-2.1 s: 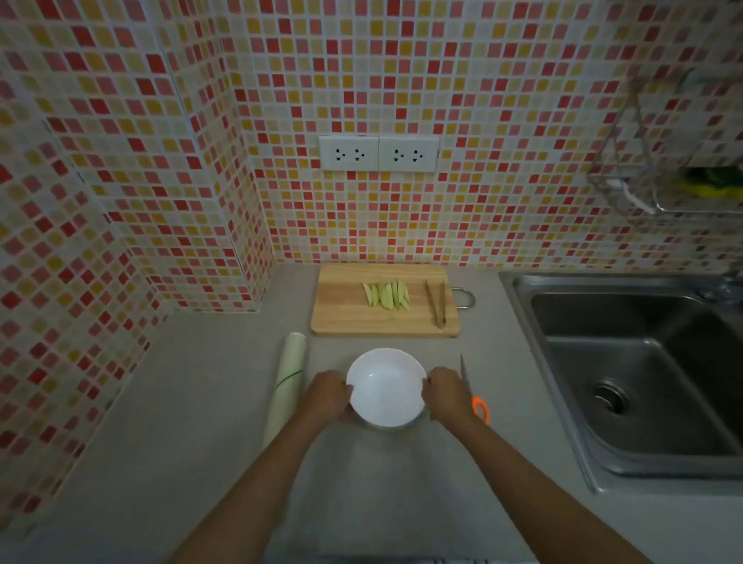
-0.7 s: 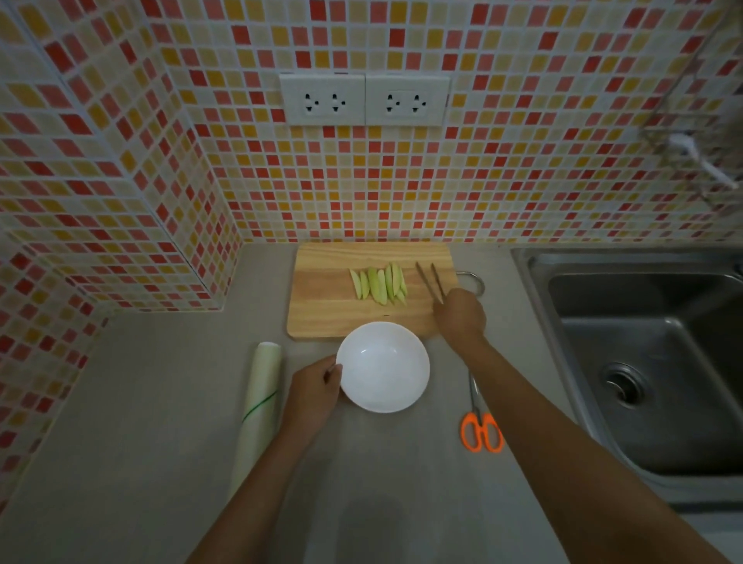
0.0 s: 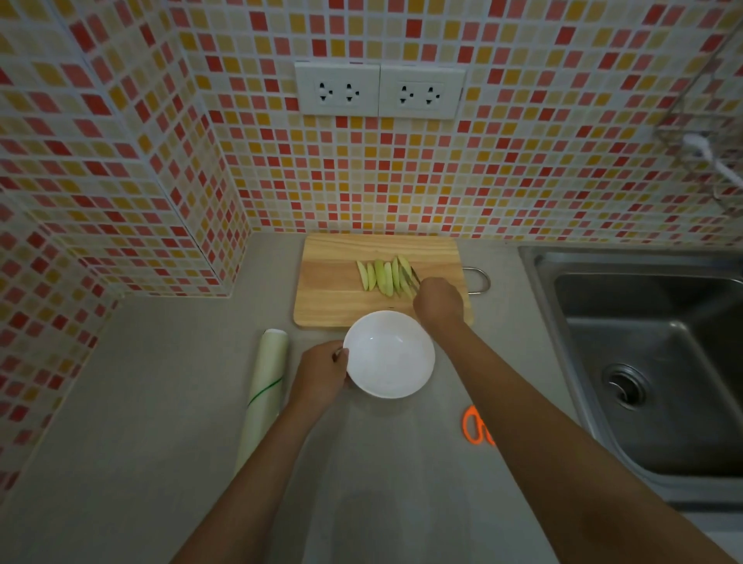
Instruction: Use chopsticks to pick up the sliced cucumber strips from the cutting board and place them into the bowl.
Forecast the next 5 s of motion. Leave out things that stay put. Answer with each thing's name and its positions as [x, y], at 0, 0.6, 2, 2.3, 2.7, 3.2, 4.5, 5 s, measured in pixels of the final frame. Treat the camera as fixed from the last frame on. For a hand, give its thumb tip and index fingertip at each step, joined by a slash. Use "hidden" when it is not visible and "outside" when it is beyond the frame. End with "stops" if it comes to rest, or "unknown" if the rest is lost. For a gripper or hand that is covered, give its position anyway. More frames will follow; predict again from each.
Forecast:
metal tongs: [413, 281] [425, 299] [415, 358] [424, 346] [412, 290] [415, 374] [404, 284] [407, 379]
cucumber strip: [406, 271] [409, 272] [386, 369] stops
cucumber strip: hidden hidden [395, 340] [393, 365] stops
cucumber strip: hidden hidden [401, 283] [401, 283] [403, 280] [394, 351] [401, 367] [401, 367]
cucumber strip: [396, 276] [396, 276] [396, 276] [396, 276] [396, 276] [396, 276] [397, 275] [391, 350]
right hand: [432, 298]/[424, 301] [435, 314]/[437, 332] [424, 376]/[440, 400] [429, 363]/[444, 385] [425, 304]/[423, 308] [422, 388]/[431, 410] [415, 303]/[409, 310] [415, 394]/[425, 413]

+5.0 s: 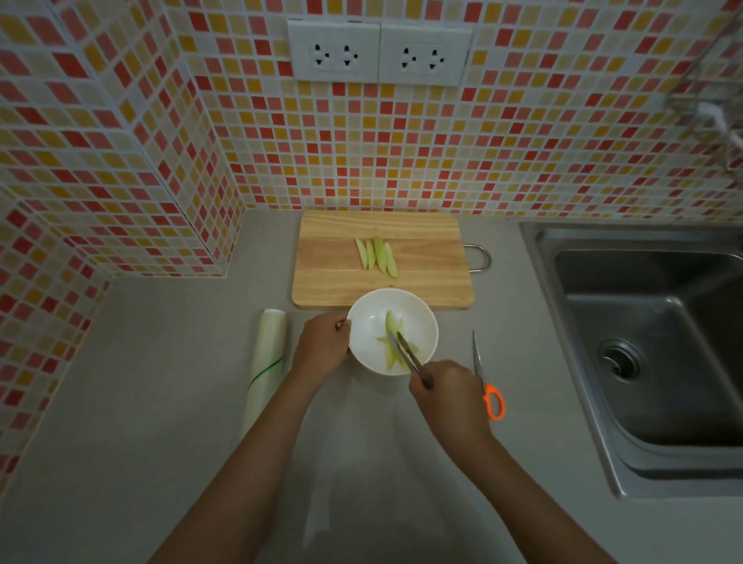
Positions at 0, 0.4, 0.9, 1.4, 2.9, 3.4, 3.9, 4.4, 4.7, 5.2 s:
metal tongs: [410, 357] [405, 274] [414, 284] [397, 275] [378, 258] [383, 258] [408, 342] [375, 261] [374, 258] [410, 356]
cucumber strip: [390, 259] [390, 259] [399, 258] [406, 331] hidden hidden hidden hidden hidden hidden
cucumber strip: [370, 255] [370, 255] [370, 255] [370, 255] [370, 253] [377, 250] [392, 320] hidden hidden hidden
cucumber strip: [361, 252] [361, 252] [361, 252] [361, 252] [361, 252] [361, 252] [361, 252] [361, 252] [367, 252] [394, 332]
right hand: [418, 372]/[429, 390] [414, 285]/[417, 291] [423, 301]/[436, 317] [402, 288]/[412, 303] [385, 273]/[383, 276] [392, 276]/[389, 283] [415, 358]/[434, 377] [382, 273]/[386, 281] [388, 271]/[383, 279] [411, 370]/[420, 381]

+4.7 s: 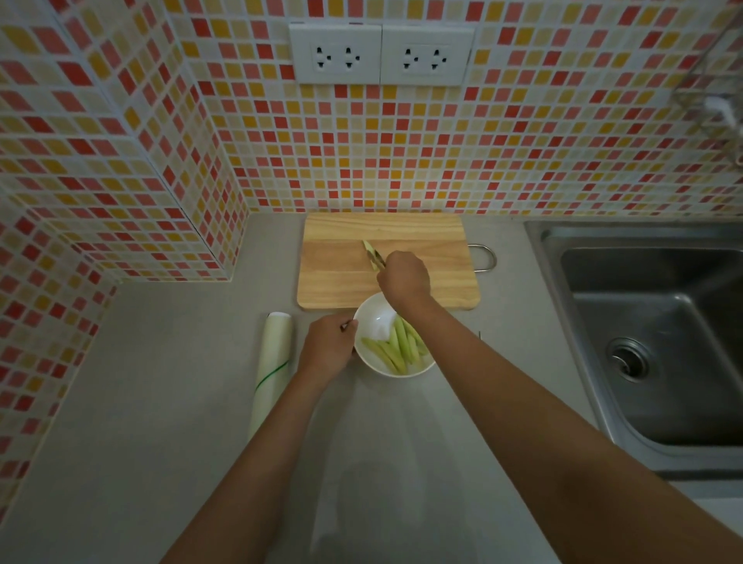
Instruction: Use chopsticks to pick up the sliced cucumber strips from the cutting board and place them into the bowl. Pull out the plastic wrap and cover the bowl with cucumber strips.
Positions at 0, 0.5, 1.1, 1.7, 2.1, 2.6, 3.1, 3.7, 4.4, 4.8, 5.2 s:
white bowl: [396, 335] [400, 332] [402, 328] [401, 338] [399, 389] [400, 415] [426, 462] stops
metal tongs: [378, 259] [416, 358] [445, 259] [447, 269] stops
plastic wrap roll: [269, 384] [269, 384] [269, 384] [269, 384] [269, 384] [269, 384] [274, 404] [339, 361] [363, 372] [378, 385] [379, 401]
cucumber strip: [371, 254] [400, 334] [396, 373] [396, 373] [396, 373] [396, 373] [396, 373] hidden hidden hidden hidden
left hand: [350, 321]/[362, 330] [349, 322]/[360, 330] [349, 322]/[359, 333] [352, 340]/[365, 330] [347, 375]/[361, 366] [349, 380]/[359, 383] [282, 398]/[257, 393] [347, 352]/[348, 351] [375, 368]/[379, 363] [395, 391]/[405, 388] [397, 413]/[405, 411]
right hand: [393, 273]/[388, 281] [418, 372]/[427, 383] [452, 276]/[460, 280] [445, 334]/[445, 356] [448, 372]/[446, 396] [447, 380]/[448, 407] [453, 389]/[452, 384] [377, 336]/[379, 346] [406, 348]/[404, 357] [424, 336]/[423, 357] [441, 320]/[437, 344]

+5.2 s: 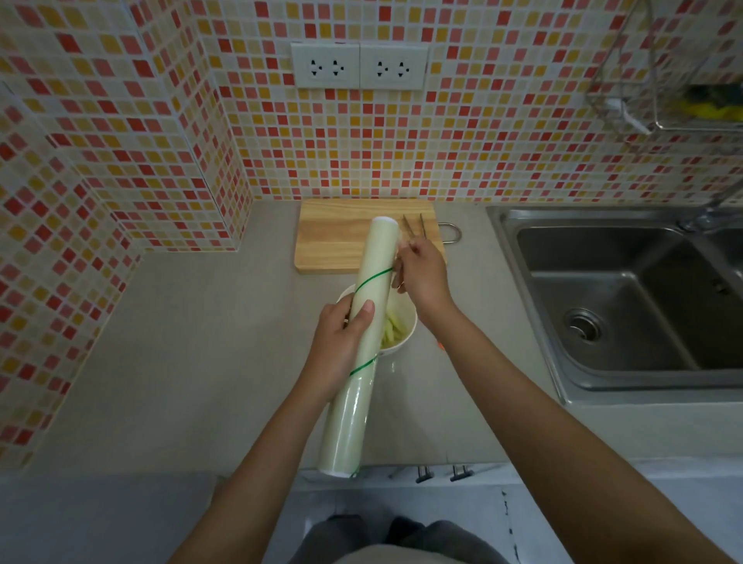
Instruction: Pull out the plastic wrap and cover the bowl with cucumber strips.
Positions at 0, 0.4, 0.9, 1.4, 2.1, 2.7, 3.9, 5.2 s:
plastic wrap roll: [363, 343] [363, 325] [359, 293] [363, 298] [357, 298] [362, 308] [369, 317] [367, 324]
left hand: [369, 302]/[377, 309] [371, 283]/[380, 293] [362, 252]/[368, 270] [367, 259]/[373, 275] [355, 259]/[360, 276] [364, 270]/[369, 286] [373, 280]/[376, 298] [366, 284]/[372, 306]
right hand: [403, 243]/[399, 259] [388, 267]/[387, 292] [371, 316]/[379, 330] [379, 324]/[376, 333] [370, 336]/[372, 339] [374, 325]/[374, 328] [407, 321]/[400, 308] [396, 334]/[396, 322]

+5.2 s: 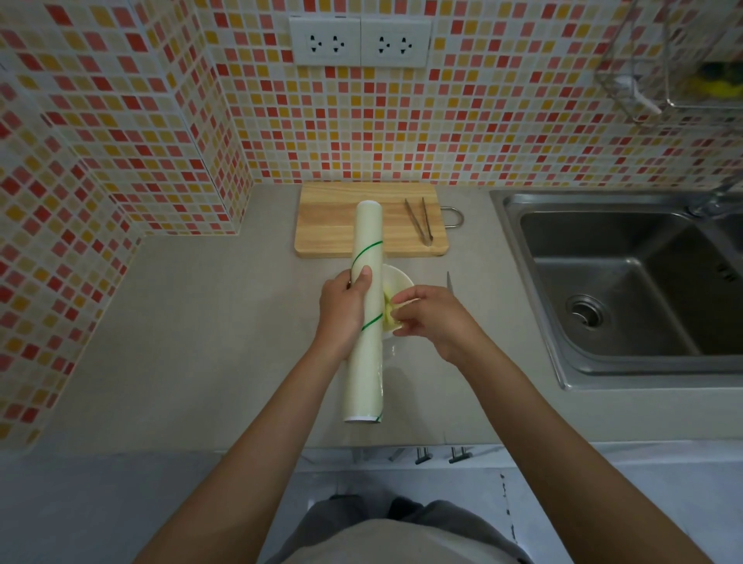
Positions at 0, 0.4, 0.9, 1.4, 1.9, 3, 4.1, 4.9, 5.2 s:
plastic wrap roll: [367, 308] [358, 304] [346, 285] [348, 284] [350, 284] [373, 316] [355, 299] [336, 291] [332, 292]
left hand: [366, 266]/[372, 289] [355, 262]/[363, 281] [335, 242]/[340, 260] [339, 242]/[343, 261] [338, 241]/[348, 261] [358, 276]/[380, 297] [370, 279]/[364, 279] [352, 273]/[347, 272] [358, 277]/[340, 271]
right hand: [396, 317]/[395, 304] [385, 316]/[385, 324] [368, 345]/[371, 350] [379, 347]/[375, 354] [388, 329]/[386, 330] [414, 274]/[404, 285] [435, 266]/[424, 270] [444, 263]/[433, 266] [445, 264]/[434, 265]

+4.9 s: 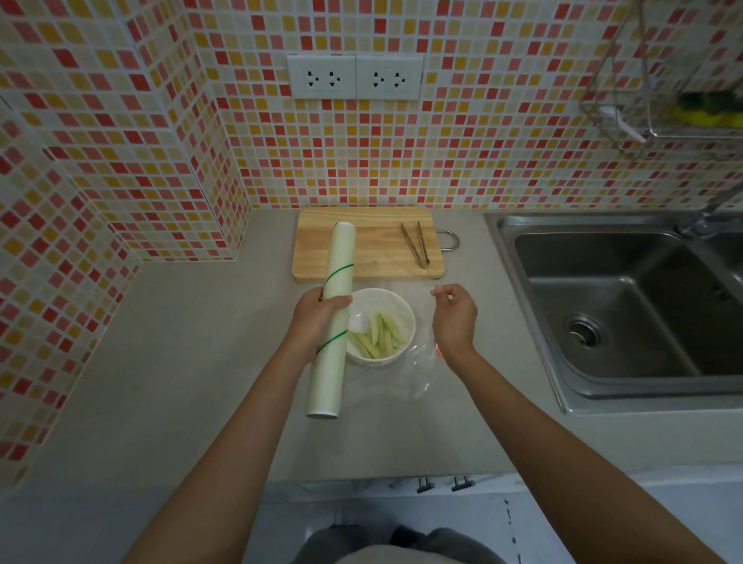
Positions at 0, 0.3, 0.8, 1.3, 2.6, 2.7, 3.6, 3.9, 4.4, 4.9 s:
plastic wrap roll: [334, 319] [330, 319] [321, 325] [317, 327] [323, 335] [324, 335] [322, 337] [318, 338] [308, 339] [305, 340]
left hand: [349, 300]/[345, 299] [356, 304]/[338, 298] [332, 299]/[324, 298] [330, 307]/[324, 304] [332, 314]/[325, 304] [332, 314]/[324, 305] [338, 307]/[325, 310] [330, 310]/[313, 308] [307, 308]/[316, 314] [303, 311]/[313, 304]
right hand: [441, 288]/[431, 291] [442, 289]/[432, 290] [435, 294]/[428, 297] [437, 293]/[430, 300] [413, 295]/[403, 290] [409, 300]/[399, 291] [407, 297]/[391, 304] [410, 299]/[392, 302] stops

